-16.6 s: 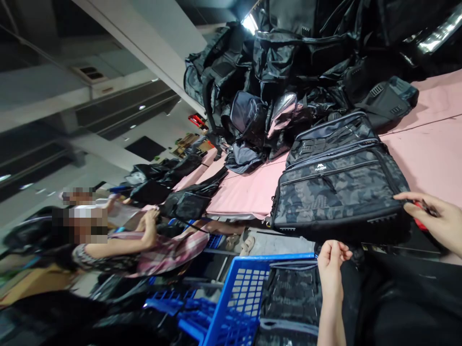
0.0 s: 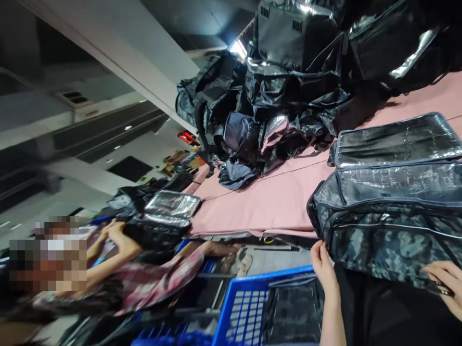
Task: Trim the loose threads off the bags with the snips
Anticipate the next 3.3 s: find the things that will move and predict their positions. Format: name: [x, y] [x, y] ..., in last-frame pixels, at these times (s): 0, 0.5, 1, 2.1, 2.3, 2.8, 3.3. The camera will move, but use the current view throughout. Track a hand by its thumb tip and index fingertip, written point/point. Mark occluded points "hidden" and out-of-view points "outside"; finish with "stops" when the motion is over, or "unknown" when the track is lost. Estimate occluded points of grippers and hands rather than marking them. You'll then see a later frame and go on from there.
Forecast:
camouflage cooler bag with silver lining: [390, 211] [385, 224] [380, 227] [380, 227] [380, 227] [400, 224] [409, 217]
red-handled thread snips: hidden hidden hidden [380, 285] [399, 289] [428, 259] [424, 249]
left hand: [323, 245]/[322, 245] [367, 256]/[368, 250] [349, 273]/[355, 269] [373, 287]/[377, 291] [350, 277]/[355, 277] [379, 244]/[379, 238] unknown

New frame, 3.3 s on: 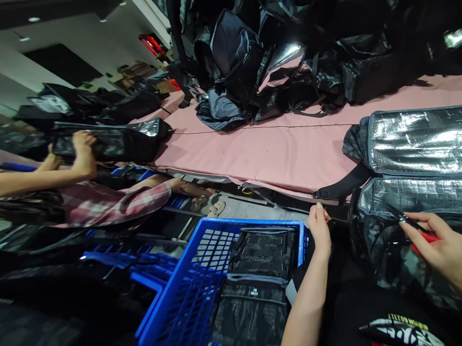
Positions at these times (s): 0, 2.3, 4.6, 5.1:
camouflage cooler bag with silver lining: [411, 197] [387, 206] stops
red-handled thread snips: [414, 227] hidden hidden [425, 181]

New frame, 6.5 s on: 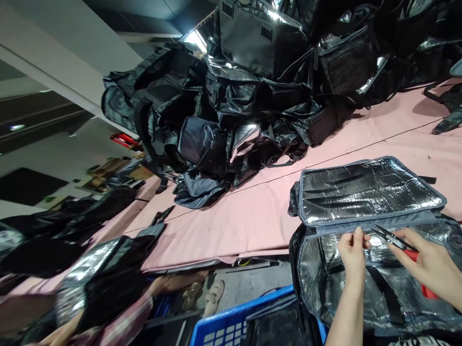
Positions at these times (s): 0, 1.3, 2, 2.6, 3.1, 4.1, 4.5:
red-handled thread snips: [398, 243] [389, 241] [384, 239] [356, 238] [374, 230] hidden hidden
left hand: [360, 227]/[363, 239] [360, 227]/[363, 239] [329, 227]/[341, 234] [331, 229]/[337, 236] [335, 232]/[342, 235] [359, 210]/[358, 214] [356, 211]/[359, 213]
right hand: [391, 248]/[393, 241] [388, 246]/[385, 239] [381, 245]/[381, 236] [353, 241]/[355, 237] [367, 233]/[369, 228] unknown

